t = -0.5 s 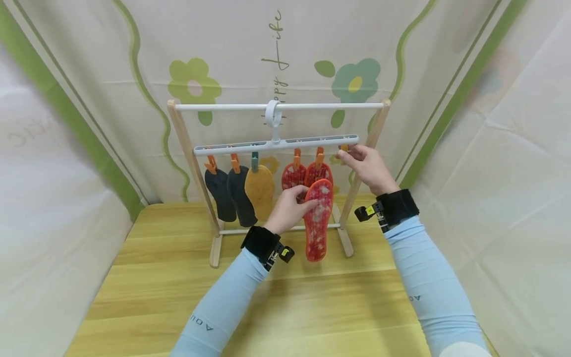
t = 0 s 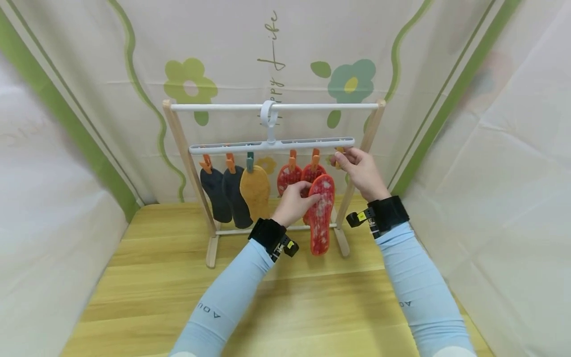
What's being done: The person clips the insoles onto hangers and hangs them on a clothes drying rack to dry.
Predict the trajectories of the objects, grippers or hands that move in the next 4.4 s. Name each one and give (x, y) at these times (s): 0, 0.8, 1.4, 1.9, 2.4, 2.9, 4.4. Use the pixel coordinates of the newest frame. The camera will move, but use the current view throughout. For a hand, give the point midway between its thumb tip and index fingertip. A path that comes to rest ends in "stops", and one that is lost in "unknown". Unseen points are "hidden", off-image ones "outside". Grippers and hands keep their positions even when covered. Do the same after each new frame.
red patterned insole: (320, 213) (324, 213) (330, 212) (334, 209) (336, 206) (334, 203) (329, 200)
left hand: (320, 193) (326, 192) (330, 190) (334, 186) (336, 183) (331, 187) (319, 197)

